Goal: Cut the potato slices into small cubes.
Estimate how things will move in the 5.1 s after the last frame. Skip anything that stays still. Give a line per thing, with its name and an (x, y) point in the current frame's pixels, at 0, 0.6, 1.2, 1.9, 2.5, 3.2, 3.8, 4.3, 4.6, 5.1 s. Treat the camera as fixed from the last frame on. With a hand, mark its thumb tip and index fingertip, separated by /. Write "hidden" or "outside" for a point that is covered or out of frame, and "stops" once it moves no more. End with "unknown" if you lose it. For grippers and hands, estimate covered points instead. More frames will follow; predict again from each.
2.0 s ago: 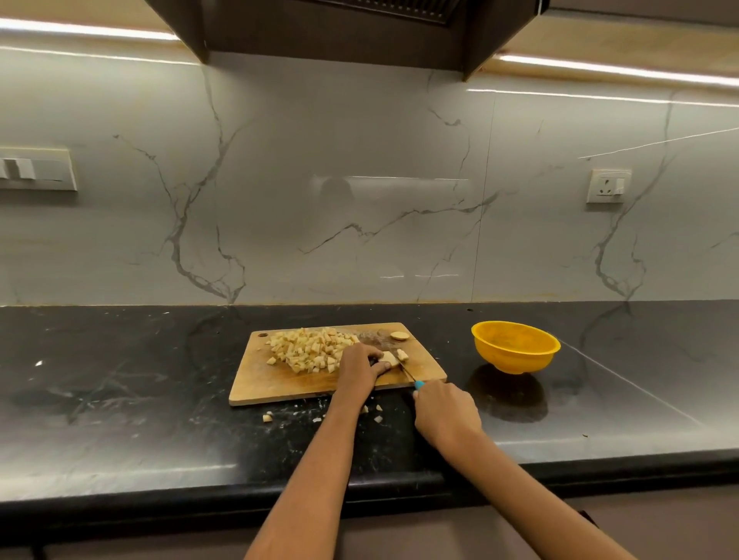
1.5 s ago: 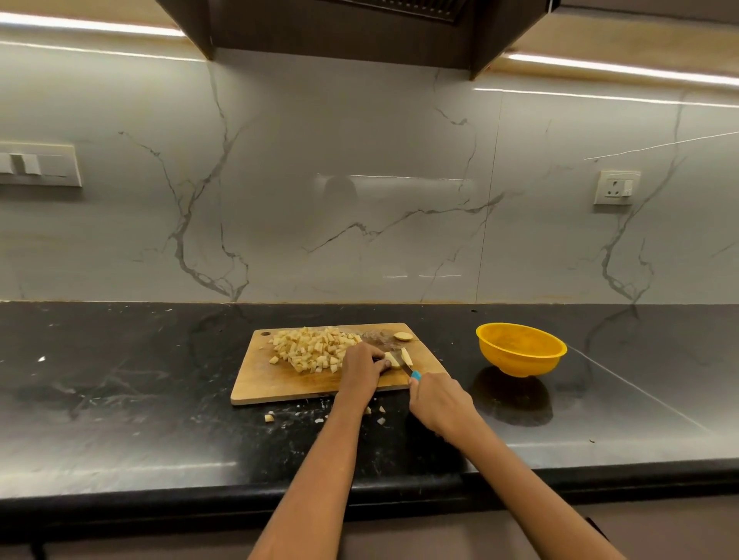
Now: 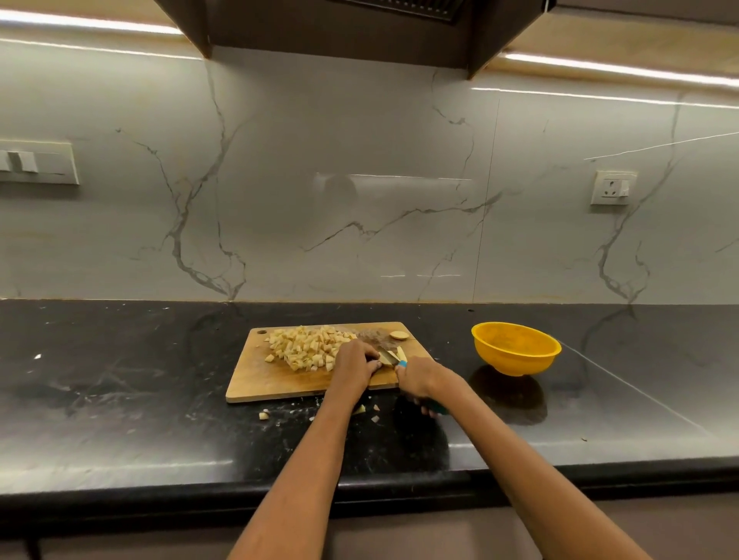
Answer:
knife with blue handle: (401, 364) (409, 375) (394, 366) (431, 358) (434, 359) (431, 372) (432, 370) (431, 378) (427, 368) (425, 373)
large potato slice: (387, 359) (388, 358) (387, 356) (391, 356) (393, 356) (392, 361) (401, 363) stops
left hand: (381, 359)/(378, 351) (380, 357)/(377, 347) (380, 357)/(378, 351) (400, 369)/(382, 337) (374, 359)/(406, 346) (380, 366)/(380, 369) (396, 369)/(397, 360) (397, 365)/(391, 359) (398, 361)/(388, 349) (400, 363)/(390, 373)
right hand: (401, 367)/(411, 389) (406, 378)/(418, 393) (393, 373)/(401, 380) (428, 358)/(436, 368) (431, 355)/(437, 368) (430, 373)/(441, 382) (431, 372)/(442, 379) (430, 381)/(441, 386) (429, 376)/(435, 382) (421, 377)/(431, 393)

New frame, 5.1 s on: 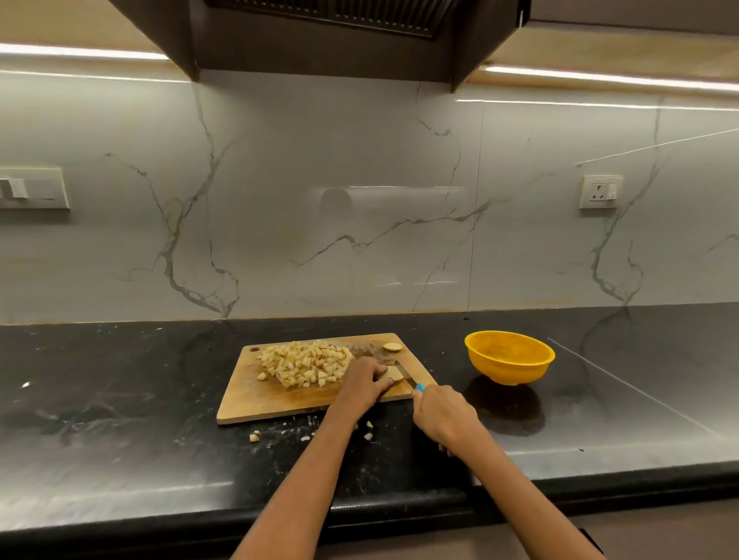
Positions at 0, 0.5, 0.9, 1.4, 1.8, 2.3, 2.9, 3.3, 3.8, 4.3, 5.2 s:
knife with blue handle: (418, 387) (412, 392) (416, 384) (405, 381) (411, 396) (407, 387) (401, 388) (407, 387) (394, 380) (410, 393) (398, 390)
left hand: (393, 376)/(383, 388) (392, 377)/(384, 377) (392, 378)/(385, 366) (391, 380)/(387, 383) (390, 377)/(386, 371) (385, 376)/(380, 365) (388, 376)/(383, 366) (384, 377)/(378, 363) (385, 378)/(381, 369) (384, 376)/(377, 363) (379, 372)/(377, 366)
right hand: (414, 391)/(426, 407) (416, 405)/(422, 403) (412, 386)/(423, 400) (409, 393)/(413, 405) (416, 412)/(420, 408) (403, 389)/(416, 403) (405, 402)/(410, 402) (405, 393)/(414, 406) (397, 389)/(405, 412) (405, 397)/(418, 408) (398, 395)/(409, 399)

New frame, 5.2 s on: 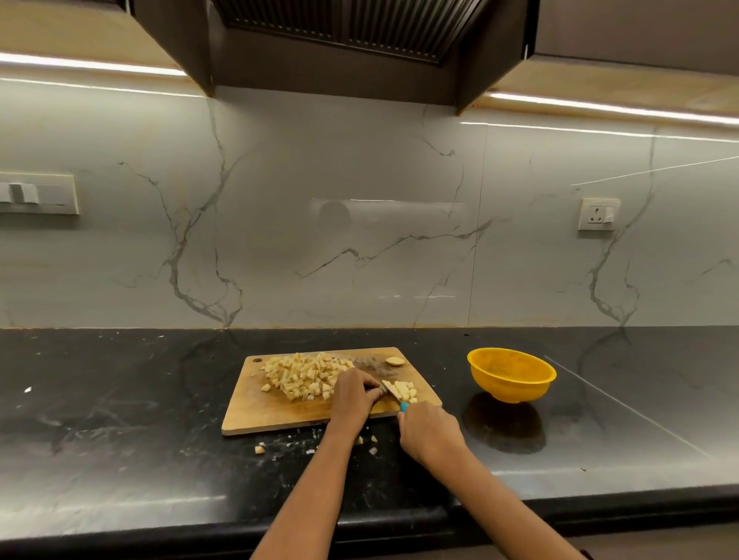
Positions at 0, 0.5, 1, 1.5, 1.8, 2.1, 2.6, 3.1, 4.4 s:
knife with blue handle: (402, 404) (410, 397) (434, 392) (434, 389) (400, 401) (397, 389) (410, 340) (425, 334) (421, 341)
large potato slice: (400, 390) (393, 389) (367, 388) (367, 388) (370, 389) (368, 389) (375, 380) hidden hidden
small potato slice: (395, 360) (395, 360) (395, 360) (395, 360) (395, 360) (395, 360) (395, 360) (395, 360) (392, 379)
left hand: (383, 385)/(381, 379) (351, 384)/(356, 364) (349, 386)/(345, 368) (360, 392)/(353, 375) (374, 398)/(362, 378) (383, 399)/(371, 371) (376, 361)/(384, 351) (354, 343)/(355, 341) (387, 370)/(386, 355)
right hand: (403, 409)/(412, 414) (415, 417)/(413, 427) (434, 401)/(440, 409) (436, 403)/(442, 406) (407, 414)/(412, 414) (402, 393)/(405, 398) (408, 342)/(410, 359) (420, 334)/(417, 354) (418, 339)/(415, 361)

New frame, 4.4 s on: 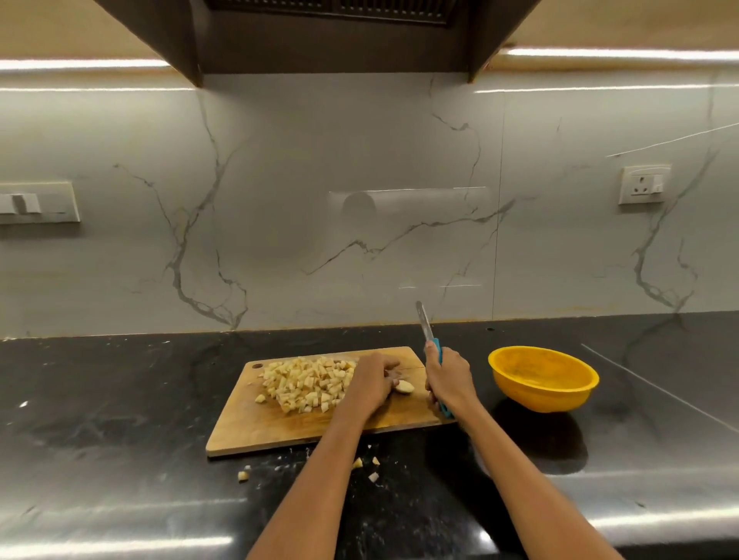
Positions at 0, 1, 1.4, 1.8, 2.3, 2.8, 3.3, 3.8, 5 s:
knife with blue handle: (434, 343) (430, 405) (414, 390) (436, 428) (421, 402) (419, 404) (429, 429) (419, 405) (416, 404)
left hand: (396, 376)/(396, 359) (404, 389)/(396, 373) (403, 391)/(396, 376) (402, 391)/(397, 377) (400, 390)/(394, 376) (400, 389)/(394, 376) (400, 388)/(393, 375) (395, 387)/(393, 375) (395, 386)/(392, 375)
right hand: (430, 340)/(427, 366) (426, 407)/(443, 432) (416, 405)/(430, 420) (432, 433)/(450, 443) (416, 401)/(427, 415) (416, 408)/(428, 424) (425, 433)/(440, 441) (415, 409)/(429, 420) (411, 408)/(426, 421)

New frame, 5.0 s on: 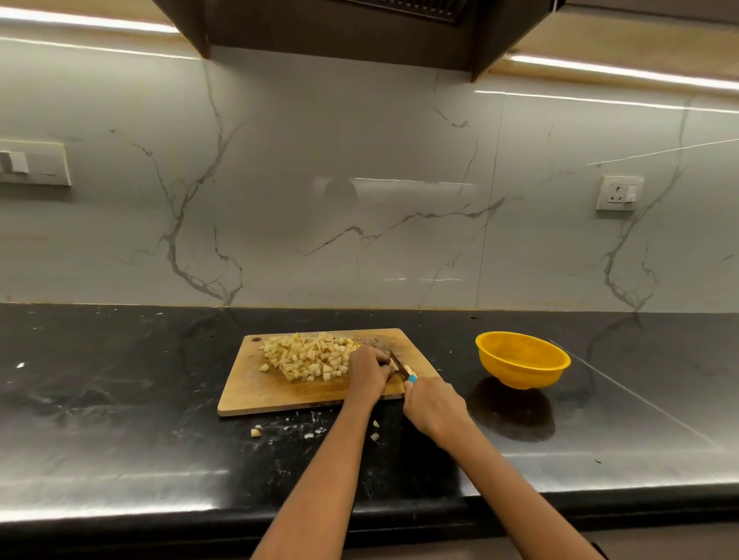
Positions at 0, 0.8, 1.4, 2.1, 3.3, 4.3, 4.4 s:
knife with blue handle: (410, 378) (421, 397) (433, 372) (434, 376) (423, 380) (419, 380) (414, 378)
left hand: (389, 362)/(387, 352) (390, 363)/(389, 356) (402, 371)/(399, 352) (398, 370)/(402, 351) (397, 366)/(394, 355) stops
right hand: (406, 380)/(417, 393) (418, 397)/(432, 408) (428, 372)/(440, 384) (433, 381)/(443, 390) (420, 381)/(432, 394) (416, 384)/(424, 412) (413, 385)/(422, 408)

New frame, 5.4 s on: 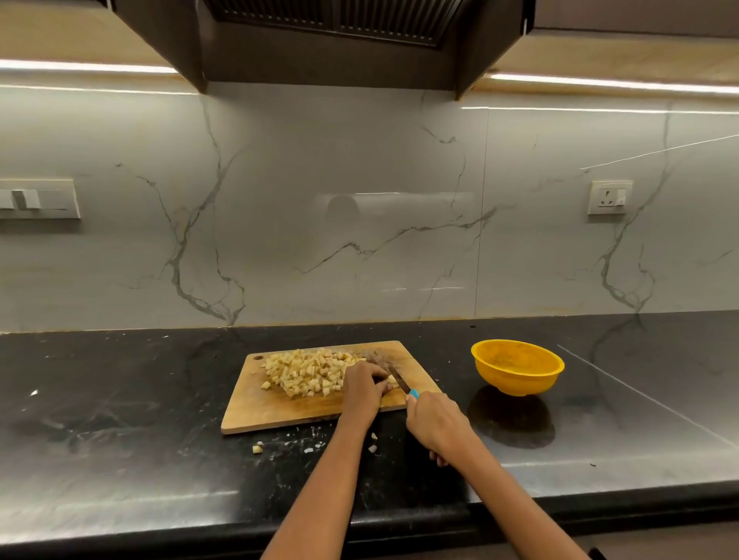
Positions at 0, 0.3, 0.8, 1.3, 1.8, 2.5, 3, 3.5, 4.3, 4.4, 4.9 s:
knife with blue handle: (412, 393) (412, 394) (406, 397) (413, 393) (406, 395) (415, 400) (376, 387) (382, 370) (367, 358) (365, 355) (356, 364)
left hand: (389, 380)/(385, 368) (388, 378)/(384, 368) (390, 378)/(389, 374) (387, 380)/(380, 364) (386, 380)/(385, 374) (377, 375)/(381, 369) (309, 367)/(318, 354) (282, 371)/(292, 352) (268, 365)/(278, 350) (271, 363)/(288, 350) (295, 362)/(323, 344)
right hand: (409, 391)/(418, 417) (409, 394)/(419, 420) (406, 407)/(415, 422) (408, 394)/(418, 413) (402, 398)/(415, 416) (410, 402)/(426, 409) (378, 397)/(378, 412) (381, 373)/(385, 393) (361, 355)/(370, 359) (361, 359)/(376, 359) (349, 367)/(361, 345)

